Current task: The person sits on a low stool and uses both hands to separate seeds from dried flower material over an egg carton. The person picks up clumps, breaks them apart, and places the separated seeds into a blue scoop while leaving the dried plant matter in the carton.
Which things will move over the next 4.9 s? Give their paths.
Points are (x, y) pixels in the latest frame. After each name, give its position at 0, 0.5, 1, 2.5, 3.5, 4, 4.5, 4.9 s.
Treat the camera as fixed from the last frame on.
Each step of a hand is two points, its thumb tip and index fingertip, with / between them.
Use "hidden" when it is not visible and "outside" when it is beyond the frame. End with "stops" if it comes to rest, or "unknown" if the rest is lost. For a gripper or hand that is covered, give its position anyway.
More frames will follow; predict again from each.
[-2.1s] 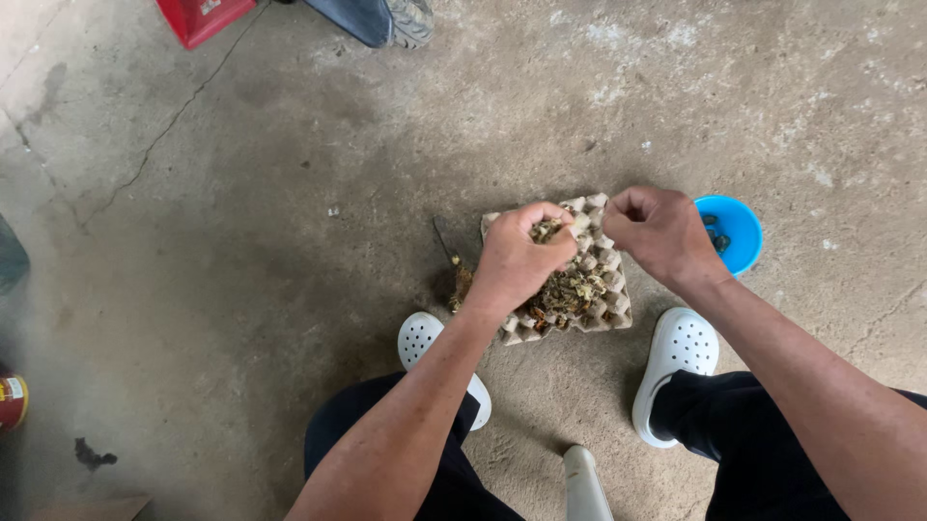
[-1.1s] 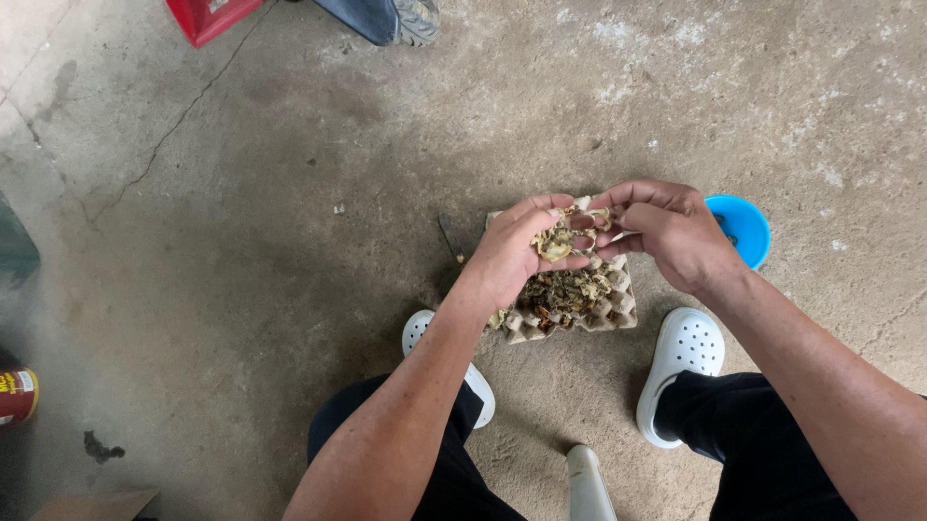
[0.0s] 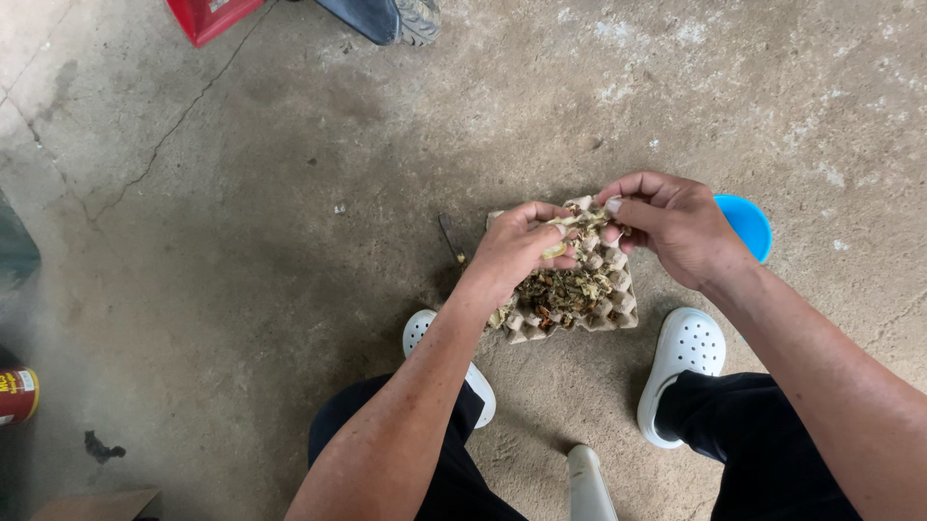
left hand: (563, 232)/(570, 221) (584, 233)/(586, 228) (564, 208)/(585, 222) (569, 226)/(578, 211) (574, 225)/(575, 223) (565, 235)/(577, 204) (577, 236)/(578, 210) (572, 230)/(573, 218)
right hand: (615, 207)/(603, 203) (604, 214)/(600, 215) (637, 169)/(640, 189) (599, 221)/(588, 210) (605, 212)/(597, 207) (588, 231)/(587, 224) (611, 204)/(605, 205) (647, 186)/(630, 175)

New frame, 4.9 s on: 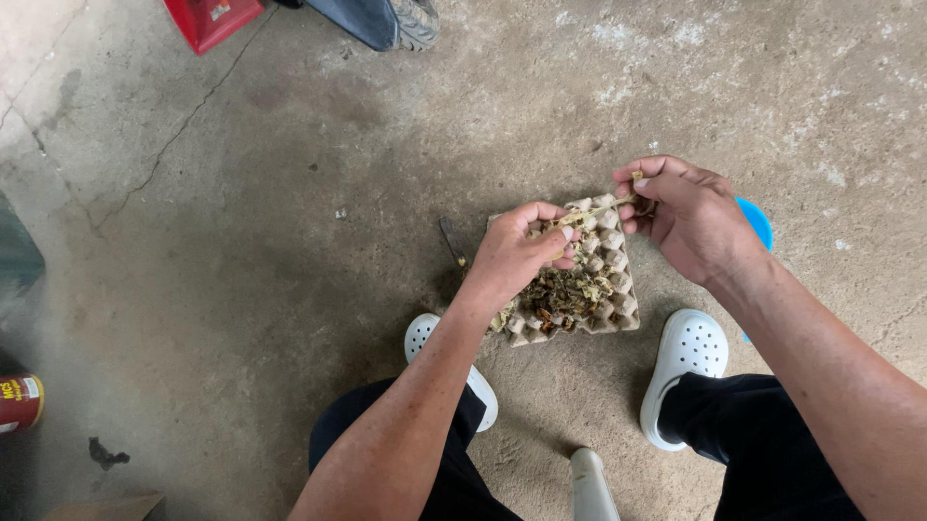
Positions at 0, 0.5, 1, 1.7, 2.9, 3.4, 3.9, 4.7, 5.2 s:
clump of pale yellow dried flower material: (558, 230) (540, 221) (560, 231) (561, 228) (562, 235) (568, 233) (556, 238) (562, 235) (568, 234)
left hand: (570, 233)/(571, 221) (549, 211)/(556, 207) (563, 235)/(574, 220) (568, 235)/(570, 224) (561, 216)/(572, 204) (574, 229)/(576, 224) (555, 220)/(573, 213) (564, 224)/(572, 212) (565, 221)/(572, 215)
right hand: (644, 188)/(627, 178) (614, 209)/(607, 199) (593, 217)/(592, 220) (615, 194)/(611, 203) (601, 216)/(599, 216) (603, 209)/(599, 213) (666, 179)/(656, 160) (602, 216)/(597, 209) (592, 220)/(587, 217)

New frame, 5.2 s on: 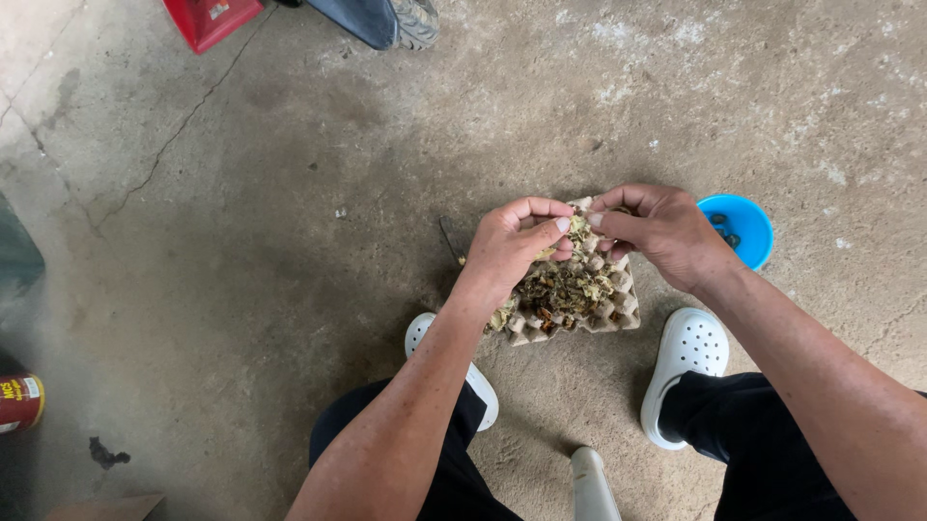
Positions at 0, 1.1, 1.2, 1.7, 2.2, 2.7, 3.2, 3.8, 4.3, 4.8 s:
clump of pale yellow dried flower material: (568, 233) (575, 234) (576, 232) (547, 235) (507, 214) (497, 206) (486, 200) stops
left hand: (564, 219)/(572, 213) (573, 230)/(576, 228) (573, 230)/(574, 228) (559, 215)/(567, 213) (534, 221)/(532, 189) (525, 197)/(524, 173) (507, 192)/(509, 172) (506, 201)/(511, 183) stops
right hand: (592, 219)/(587, 216) (593, 235)/(588, 219) (600, 236)/(595, 221) (615, 219)/(610, 211) (642, 234)/(636, 227) (583, 244)/(576, 237) (581, 278)/(583, 268) (598, 234)/(592, 235) (581, 268)/(593, 277) (584, 268)/(592, 270)

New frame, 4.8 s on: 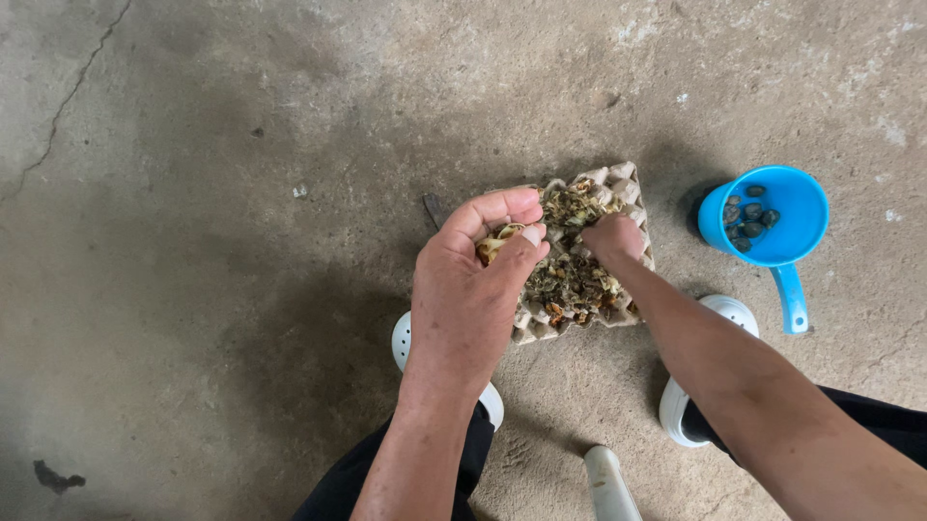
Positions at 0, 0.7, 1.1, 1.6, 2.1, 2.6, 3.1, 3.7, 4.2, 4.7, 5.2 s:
right hand: (590, 235)/(598, 237) (580, 239)/(601, 251) (592, 260)/(598, 256) (612, 212)/(602, 209) (618, 205)/(600, 188) (599, 234)/(586, 227) (560, 292)/(544, 284) (580, 284)/(573, 267) (644, 287)/(621, 269) (621, 265)/(603, 254) (611, 283)/(594, 277)

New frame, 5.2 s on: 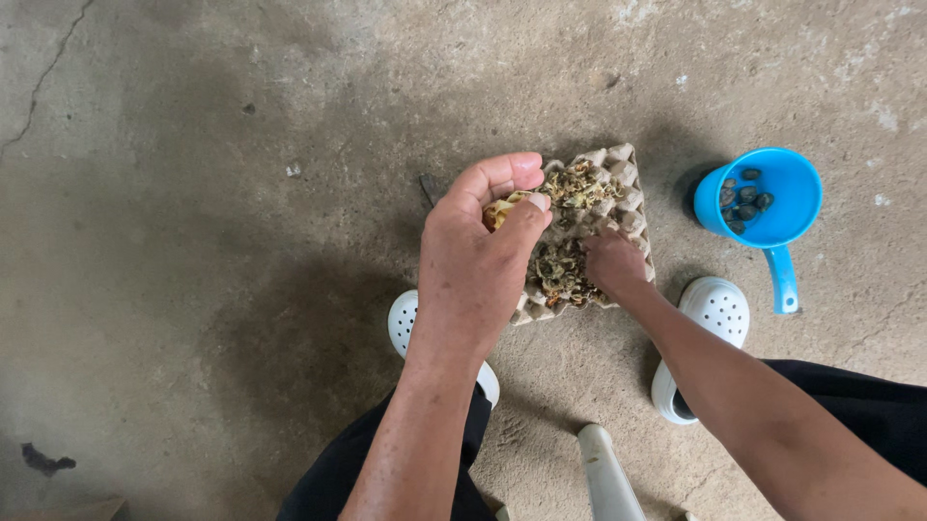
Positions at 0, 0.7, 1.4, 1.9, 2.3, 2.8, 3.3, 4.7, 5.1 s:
clump of pale yellow dried flower material: (505, 210) (502, 210) (503, 210) (521, 223) (557, 230) (599, 231) (629, 219) (619, 225) (613, 219)
left hand: (541, 199)/(539, 161) (537, 201)/(536, 163) (533, 203)/(535, 164) (535, 229)/(549, 174) (571, 236)/(575, 211) (601, 248)/(610, 207) (626, 220)/(627, 192) (616, 228)/(613, 211) (611, 224)/(615, 203)
right hand: (603, 261)/(586, 255) (632, 222)/(616, 209) (617, 228)/(620, 244) (613, 264)/(615, 255) (614, 258)/(607, 236) (642, 215)/(626, 207) (672, 248)/(655, 212) (654, 235)/(643, 216) (649, 231)/(638, 210)

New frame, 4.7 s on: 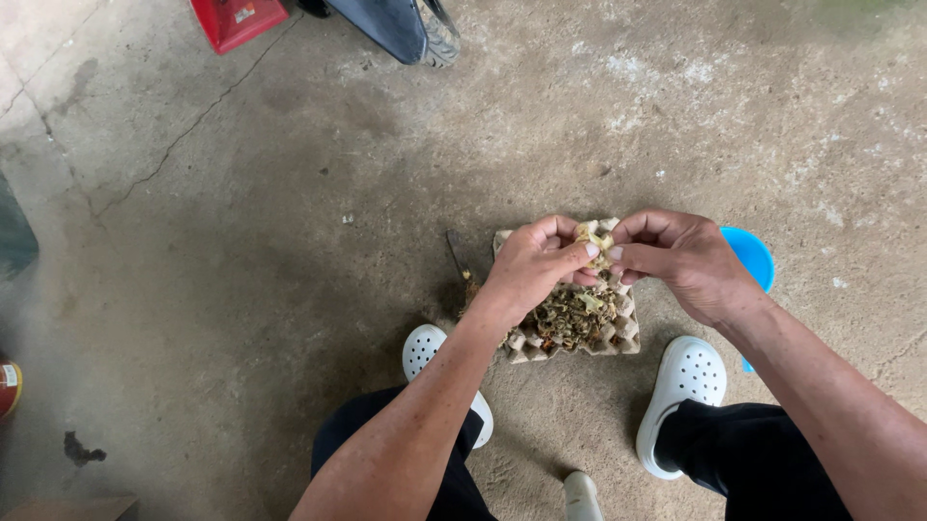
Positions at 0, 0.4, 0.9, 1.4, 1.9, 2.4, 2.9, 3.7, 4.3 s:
clump of pale yellow dried flower material: (595, 247) (592, 245) (593, 241) (591, 240) (600, 240) (589, 235) (584, 235) (577, 238) (581, 245)
left hand: (592, 246)/(592, 241) (589, 244)/(593, 236) (583, 235)/(590, 233) (575, 226)/(589, 235) (584, 237)/(593, 233) (567, 225)/(578, 230) (588, 242)/(591, 240) (576, 241)/(586, 235) (592, 257)/(591, 254)
right hand: (618, 254)/(612, 243) (615, 252)/(609, 240) (612, 246)/(600, 230) (620, 238)/(615, 240) (623, 234)/(617, 228) (623, 234)/(613, 227) (614, 244)/(606, 245) (637, 226)/(626, 226) (606, 256)/(603, 254)

